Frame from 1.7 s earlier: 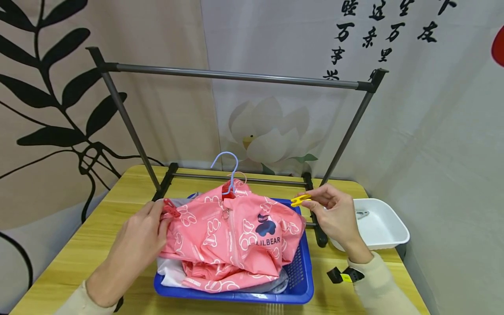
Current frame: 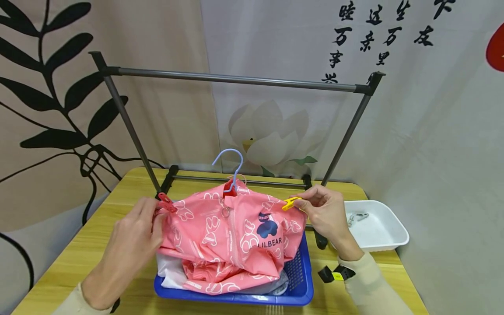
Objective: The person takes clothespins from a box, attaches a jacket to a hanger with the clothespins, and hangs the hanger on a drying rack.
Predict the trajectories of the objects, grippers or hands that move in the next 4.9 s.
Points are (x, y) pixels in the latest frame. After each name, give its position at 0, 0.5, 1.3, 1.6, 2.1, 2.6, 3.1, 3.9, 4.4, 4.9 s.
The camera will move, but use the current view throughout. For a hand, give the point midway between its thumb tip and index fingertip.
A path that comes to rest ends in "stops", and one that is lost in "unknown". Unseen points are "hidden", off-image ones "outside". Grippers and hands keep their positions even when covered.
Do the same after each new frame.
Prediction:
yellow clothespin: (291, 203) (288, 206) (291, 206) (291, 207) (291, 207) (292, 206) (293, 202) (297, 202) (300, 201) (301, 201)
blue hanger: (237, 171) (240, 174) (242, 175) (242, 175) (242, 174) (241, 171) (240, 167) (247, 162) (255, 159) (259, 157)
red clothespin: (167, 203) (168, 203) (171, 203) (171, 203) (171, 202) (171, 200) (171, 196) (179, 185) (190, 176) (196, 172)
left hand: (160, 213) (160, 213) (162, 213) (161, 213) (163, 212) (163, 211) (164, 208) (158, 207) (168, 231) (174, 245)
right hand: (291, 200) (287, 201) (286, 201) (283, 206) (282, 218) (282, 215) (283, 212) (285, 211) (289, 212) (290, 210)

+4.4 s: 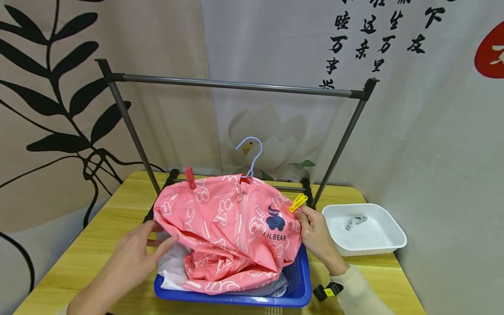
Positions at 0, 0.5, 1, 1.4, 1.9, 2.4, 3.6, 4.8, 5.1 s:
pink patterned jacket: (232, 227) (233, 226) (234, 227) (237, 227) (238, 226) (239, 222) (236, 216) stops
yellow clothespin: (298, 203) (299, 203) (300, 201) (304, 199) (304, 195) (305, 192) stops
blue hanger: (254, 161) (258, 160) (256, 159) (257, 158) (257, 155) (261, 149) (263, 143) stops
red clothespin: (191, 178) (196, 174) (194, 177) (194, 179) (194, 176) (197, 166) (198, 154) stops
blue plastic basket: (233, 265) (233, 265) (234, 265) (226, 264) (211, 264) (198, 263) (174, 261) stops
gray and white jacket: (173, 265) (173, 265) (177, 256) (174, 255) (166, 246) (160, 243) (146, 241) (152, 235) (152, 235)
left hand: (168, 231) (174, 246) (171, 243) (164, 242) (150, 242) (136, 243) (110, 240) (162, 240) (202, 250)
right hand: (287, 214) (288, 212) (290, 211) (294, 208) (294, 204) (295, 203) (292, 202) stops

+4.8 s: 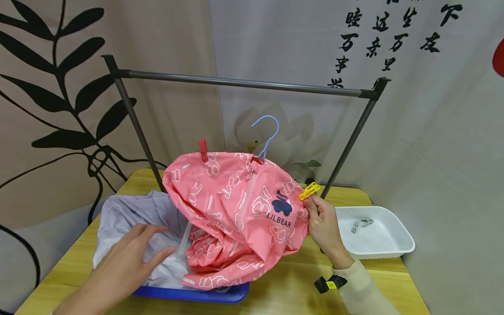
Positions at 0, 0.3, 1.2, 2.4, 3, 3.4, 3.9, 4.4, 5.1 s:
pink patterned jacket: (239, 215) (239, 215) (242, 207) (246, 204) (253, 201) (256, 204) (259, 202) (268, 196) (300, 186)
yellow clothespin: (310, 191) (310, 191) (315, 189) (321, 192) (319, 191) (316, 195) (317, 197) (330, 189) (365, 177)
blue hanger: (269, 141) (269, 141) (281, 132) (294, 134) (294, 136) (292, 144) (294, 148) (301, 135) (326, 118)
red clothespin: (203, 150) (204, 150) (217, 135) (225, 128) (234, 130) (239, 137) (245, 143) (248, 134) (270, 123)
left hand: (167, 240) (207, 251) (183, 227) (215, 227) (232, 251) (225, 240) (224, 231) (235, 224) (270, 206)
right hand: (297, 202) (297, 203) (302, 199) (305, 199) (305, 201) (302, 203) (303, 205) (315, 198) (350, 185)

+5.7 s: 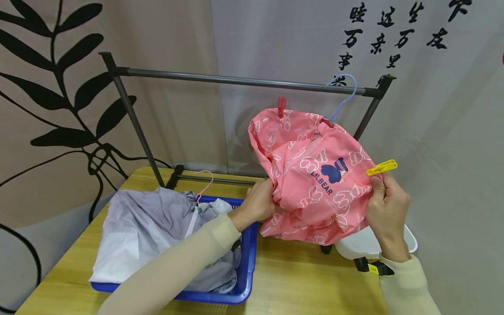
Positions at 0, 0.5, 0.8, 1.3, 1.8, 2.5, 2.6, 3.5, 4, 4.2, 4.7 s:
pink patterned jacket: (310, 178) (310, 184) (312, 185) (313, 183) (314, 186) (309, 190) (309, 190) (309, 189) (306, 189) (304, 186) (296, 175)
yellow clothespin: (382, 168) (386, 167) (388, 166) (393, 165) (391, 168) (383, 170) (383, 170) (381, 170) (378, 169) (373, 162) (366, 149)
blue hanger: (342, 103) (340, 104) (341, 103) (350, 100) (349, 105) (341, 108) (340, 108) (339, 109) (336, 109) (331, 106) (327, 91)
red clothespin: (281, 107) (277, 112) (276, 110) (282, 106) (282, 112) (276, 117) (276, 117) (277, 117) (274, 117) (270, 114) (266, 100)
left hand: (280, 196) (265, 191) (276, 200) (272, 196) (256, 186) (211, 166) (198, 160) (143, 135) stops
right hand: (367, 176) (372, 174) (373, 174) (376, 172) (376, 175) (369, 177) (369, 176) (369, 177) (364, 174) (360, 169) (352, 156)

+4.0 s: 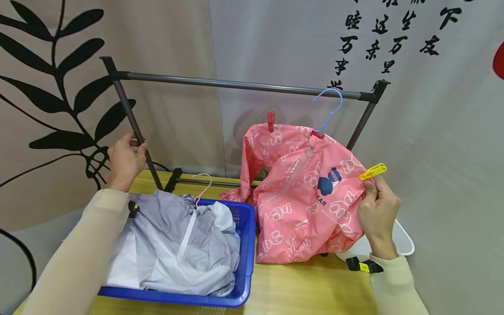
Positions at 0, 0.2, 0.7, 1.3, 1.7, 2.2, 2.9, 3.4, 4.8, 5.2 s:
pink patterned jacket: (303, 192) (300, 188) (291, 177) (291, 184) (291, 182) (287, 183) (295, 184) stops
yellow clothespin: (373, 172) (368, 166) (361, 153) (350, 163) stops
blue hanger: (332, 114) (327, 110) (323, 96) (314, 111) stops
red clothespin: (271, 122) (267, 118) (263, 105) (264, 113) stops
left hand: (140, 141) (140, 141) (140, 141) (141, 141) (141, 141) (140, 141) (140, 139) (139, 139) (165, 202) (163, 204)
right hand: (360, 178) (356, 172) (347, 159) (339, 168) (338, 169) (340, 174) (348, 190) (353, 200) (301, 219) (286, 220)

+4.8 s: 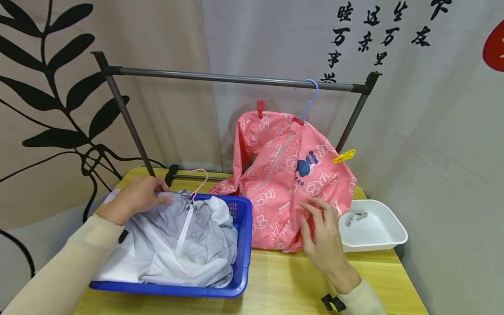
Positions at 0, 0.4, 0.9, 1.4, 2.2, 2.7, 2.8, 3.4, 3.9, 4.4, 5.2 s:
gray and white jacket: (169, 240) (169, 240) (169, 239) (169, 232) (175, 222) (182, 220) (184, 219) (194, 213) (207, 202) (206, 201) (212, 209)
pink hanger: (200, 186) (198, 186) (199, 183) (198, 170) (198, 145) (215, 142) (219, 141) (238, 134) (262, 127) (269, 125) (266, 130)
left hand: (164, 198) (161, 200) (162, 197) (161, 183) (160, 161) (161, 158) (160, 159) (152, 161) (152, 185) (130, 169) (175, 153)
right hand: (297, 211) (283, 213) (259, 212) (231, 214) (229, 214) (253, 214) (255, 213) (269, 207) (283, 197) (294, 197) (297, 202)

